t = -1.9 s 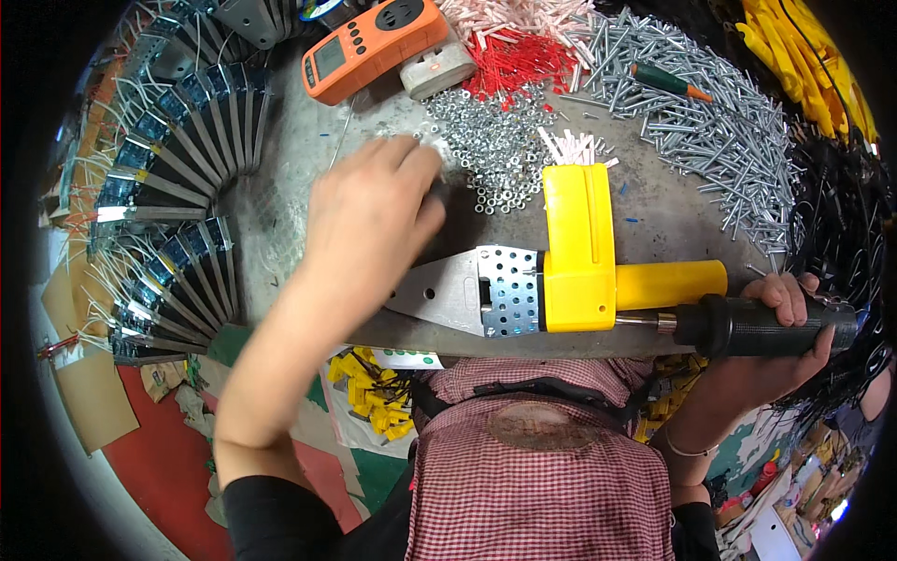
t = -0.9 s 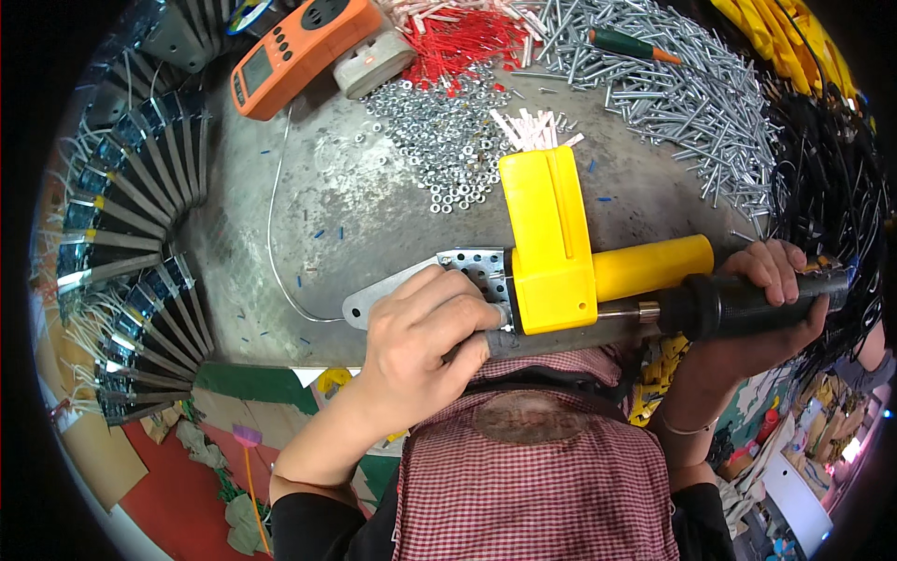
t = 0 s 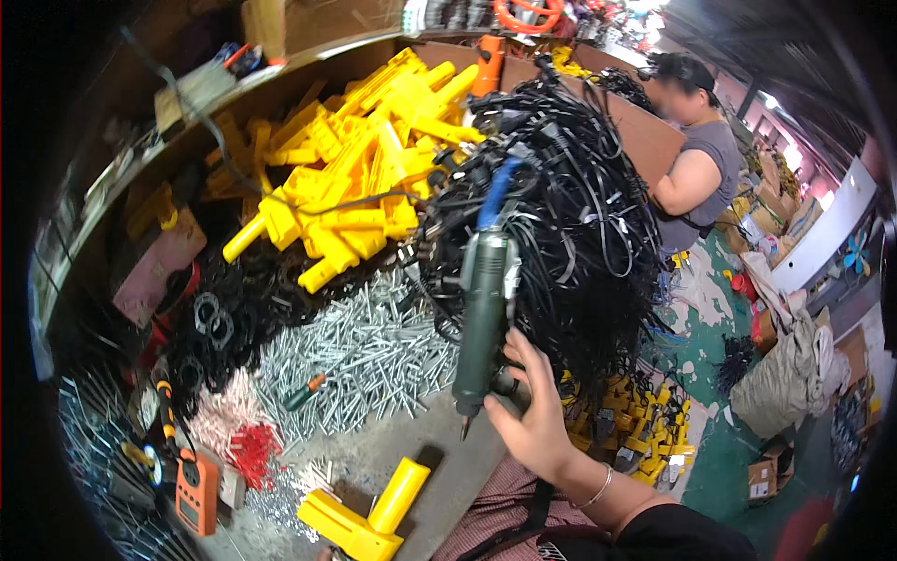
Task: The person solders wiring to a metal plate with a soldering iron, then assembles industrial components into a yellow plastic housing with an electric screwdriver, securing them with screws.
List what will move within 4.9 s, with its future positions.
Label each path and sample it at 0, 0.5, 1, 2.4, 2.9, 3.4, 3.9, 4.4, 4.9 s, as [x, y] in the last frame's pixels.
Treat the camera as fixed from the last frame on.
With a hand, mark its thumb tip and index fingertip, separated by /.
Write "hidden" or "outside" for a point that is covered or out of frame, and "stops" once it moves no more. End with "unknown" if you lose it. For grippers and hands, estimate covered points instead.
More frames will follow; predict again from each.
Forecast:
yellow plastic housing with metal plate: [362, 536] [409, 519] [332, 533] stops
black power cord with blue and brown leads: hidden hidden [617, 72] [411, 429] [410, 433] [413, 430] [412, 432] [422, 437] [427, 438]
white insulating sleeve: hidden hidden hidden hidden hidden hidden [338, 509] [362, 516] [385, 522]
left hand: outside/[333, 556] outside/[350, 534] outside/[284, 552] [307, 467]/[302, 441] [308, 479]/[297, 450] [356, 522]/[328, 484] [342, 512]/[295, 484] [365, 525]/[312, 498] [395, 525]/[350, 492]
right hand: [494, 399]/[524, 330] [478, 369]/[483, 364] [617, 85]/[620, 83] [398, 492]/[399, 495] [377, 493]/[374, 486] [379, 503]/[382, 496] [377, 503]/[371, 496] [382, 520]/[386, 498] [414, 528]/[418, 510]

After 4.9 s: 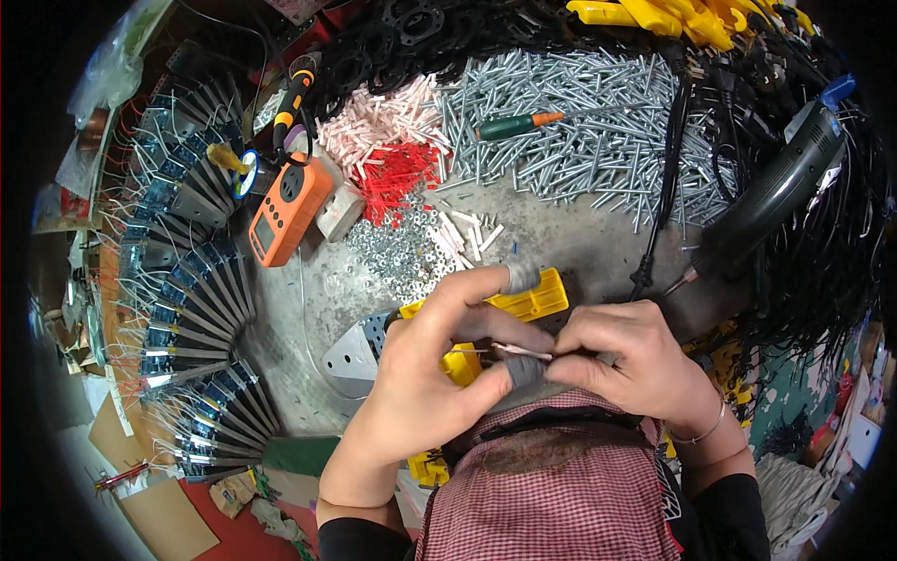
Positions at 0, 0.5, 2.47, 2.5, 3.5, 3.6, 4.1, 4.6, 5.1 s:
black power cord with blue and brown leads: [643, 273] [641, 271] [641, 258] [641, 258] [636, 269] [634, 271] [622, 267] [636, 261] [599, 272]
white insulating sleeve: [521, 351] hidden [559, 297] [558, 297] [544, 330] [537, 348] hidden hidden hidden
white insulating sleeve: hidden hidden [473, 310] [473, 310] [536, 339] [535, 357] hidden hidden hidden
left hand: [535, 364]/[506, 288] [492, 377]/[532, 346] [481, 322]/[414, 225] [480, 323]/[414, 225] [506, 363]/[475, 240] [493, 371]/[467, 274] [396, 342]/[380, 300] [418, 214]/[450, 163] [433, 346]/[393, 289]
right hand: [549, 378]/[566, 355] [537, 386]/[554, 362] [531, 316]/[536, 314] [530, 317]/[536, 315] [560, 358]/[571, 335] [546, 373]/[554, 340] [539, 346]/[556, 334] [584, 357]/[589, 328] [481, 343]/[481, 305]

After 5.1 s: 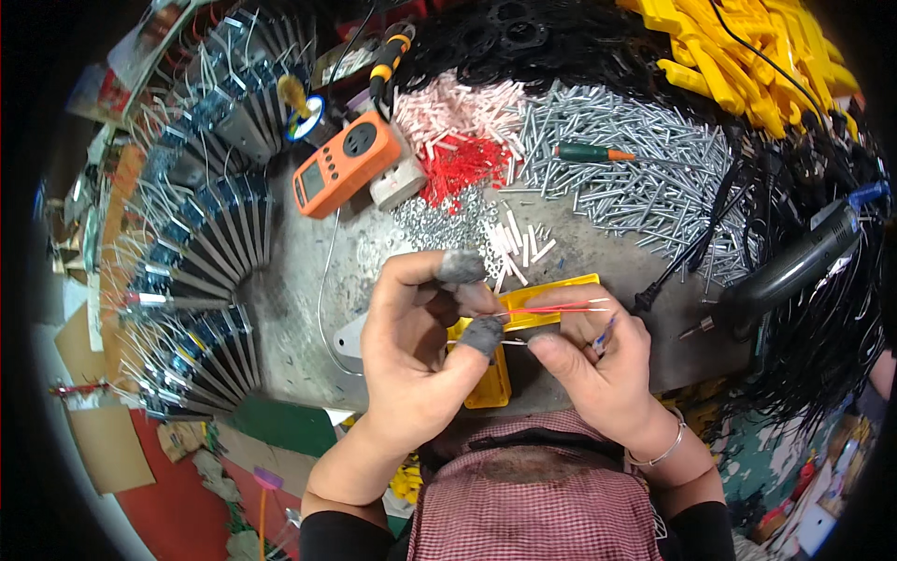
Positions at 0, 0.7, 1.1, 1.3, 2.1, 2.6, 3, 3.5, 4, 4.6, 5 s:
black power cord with blue and brown leads: [649, 296] [618, 281] [620, 307] [625, 316] [618, 307] [615, 303] [622, 299] [606, 306] [607, 288] [617, 311] [623, 302]
small indicator light with red leads: [549, 309] [469, 341] [473, 339] [468, 338] [446, 337] [432, 336] [435, 330] [467, 346] hidden hidden hidden
left hand: [484, 331]/[465, 265] [464, 368]/[423, 308] [435, 339]/[423, 279] [444, 337]/[441, 278] [483, 356]/[504, 296] [478, 352]/[453, 258] [482, 351]/[451, 255] [478, 356]/[453, 257] [478, 381]/[503, 299] [484, 384]/[528, 346] [482, 368]/[512, 315]
right hand: [530, 338]/[535, 303] [533, 340]/[547, 330] [516, 363]/[502, 336] [536, 377]/[528, 355] [532, 352]/[534, 346] [521, 324]/[528, 323] [526, 337]/[537, 324] [517, 354]/[518, 339] [522, 356]/[513, 345] [526, 363]/[521, 364] [512, 352]/[518, 371]

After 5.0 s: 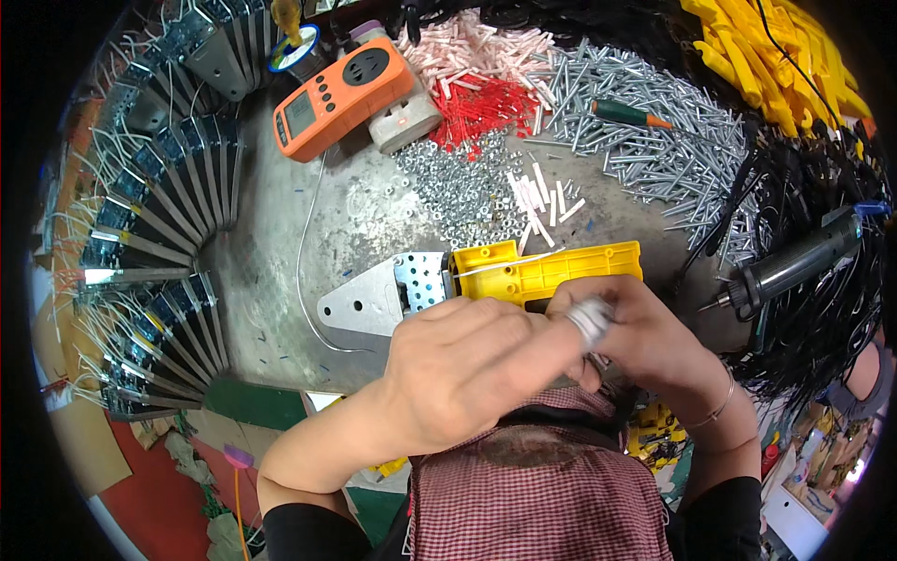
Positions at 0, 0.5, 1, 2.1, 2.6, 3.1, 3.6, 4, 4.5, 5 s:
black power cord with blue and brown leads: [681, 273] [682, 283] [699, 254] [699, 254] [675, 274] [667, 267] [665, 269] [665, 254] [661, 258] [652, 265]
small indicator light with red leads: hidden [519, 328] [535, 273] [525, 339] hidden hidden hidden hidden hidden hidden
left hand: [513, 341]/[576, 281] [505, 327]/[474, 201] [503, 286]/[502, 190] [490, 296]/[514, 246] [506, 309]/[513, 237] [505, 311]/[541, 232] [524, 334]/[593, 298] [495, 330]/[572, 271] [503, 323]/[560, 272] [515, 344]/[561, 295]
right hand: [556, 324]/[552, 344] [551, 356]/[558, 334] [571, 286]/[581, 270] [597, 329]/[605, 311] [556, 304]/[553, 283] [554, 309]/[555, 297] [553, 315]/[552, 300] [558, 313]/[551, 290] [547, 305]/[545, 321] [552, 338]/[543, 299]

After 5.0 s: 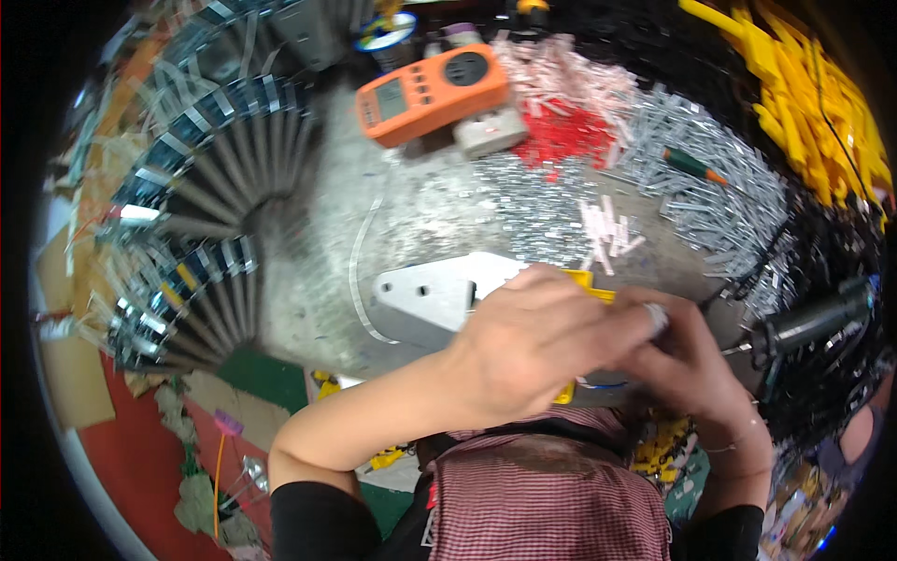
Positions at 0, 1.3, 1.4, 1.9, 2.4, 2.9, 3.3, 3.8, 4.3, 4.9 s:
black and orange soldering iron: [530, 11] [824, 100] [857, 212] [796, 296] [792, 290] [793, 289] [817, 321] [775, 339] [772, 339] [818, 188]
strand of solder wire: [353, 266] [367, 232] [382, 226] [434, 211] [433, 206] [439, 211] [437, 200] [456, 222] [460, 219] [400, 217]
left hand: [576, 354]/[630, 316] [400, 420]/[429, 399] [423, 364]/[451, 331] [517, 320]/[580, 273] [524, 322]/[592, 277] [539, 322]/[607, 276] [492, 335]/[555, 277] [515, 367]/[574, 312] [520, 371]/[581, 321] [559, 401]/[585, 386]
right hand: [608, 354]/[603, 318] [775, 84]/[785, 54] [860, 186]/[862, 149] [833, 251]/[801, 250] [829, 245]/[797, 245] [824, 251]/[795, 250] [856, 289]/[827, 277] [817, 316]/[790, 287] [815, 315]/[789, 289] [851, 174]/[825, 160]

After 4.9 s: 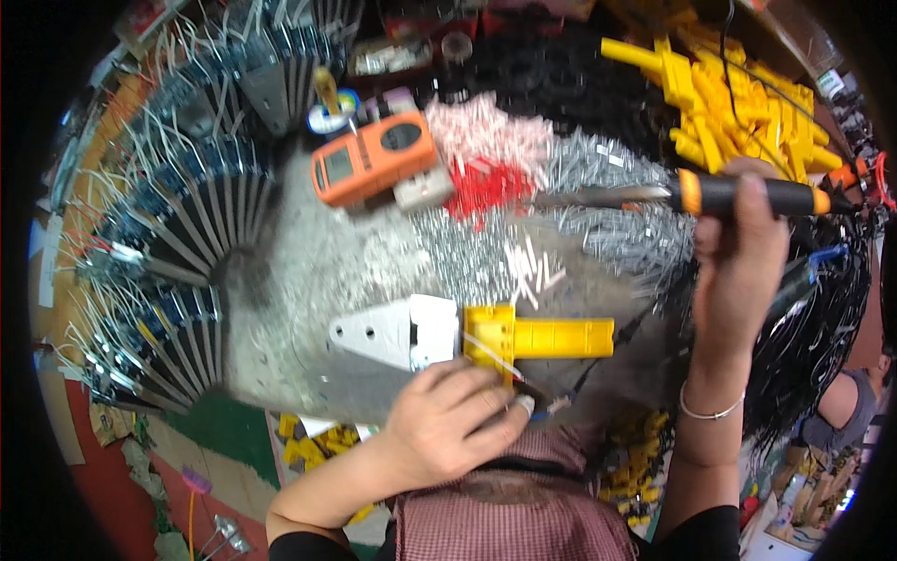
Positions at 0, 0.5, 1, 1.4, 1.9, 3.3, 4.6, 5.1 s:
yellow plastic housing with metal plate: [488, 337] [488, 325] [480, 323] [493, 335] [503, 317] [509, 343] [513, 270] [513, 270]
black power cord with blue and brown leads: [628, 334] [629, 326] [631, 318] [652, 316] [655, 310] [599, 370] [599, 370] hidden
black and orange soldering iron: [715, 195] [469, 73] stops
green and orange hand screwdriver: [611, 201] [611, 201] [611, 201] [611, 201] [611, 201] [711, 225] hidden hidden
strand of solder wire: [343, 275] [312, 274] stops
small indicator light with red leads: hidden hidden hidden [503, 361] hidden [518, 346] hidden hidden
left hand: [499, 428]/[519, 411] [532, 395]/[541, 367] [489, 399]/[507, 368] [470, 397]/[495, 376] [501, 365]/[526, 338] [481, 369]/[486, 361] [562, 393]/[597, 279] [608, 323]/[586, 236]
right hand: [750, 171]/[724, 166] [538, 114]/[522, 67] [557, 409]/[559, 382] [554, 391]/[569, 372] [571, 362]/[575, 357] [721, 220]/[685, 234] [460, 391]/[444, 378] [422, 229]/[420, 211]

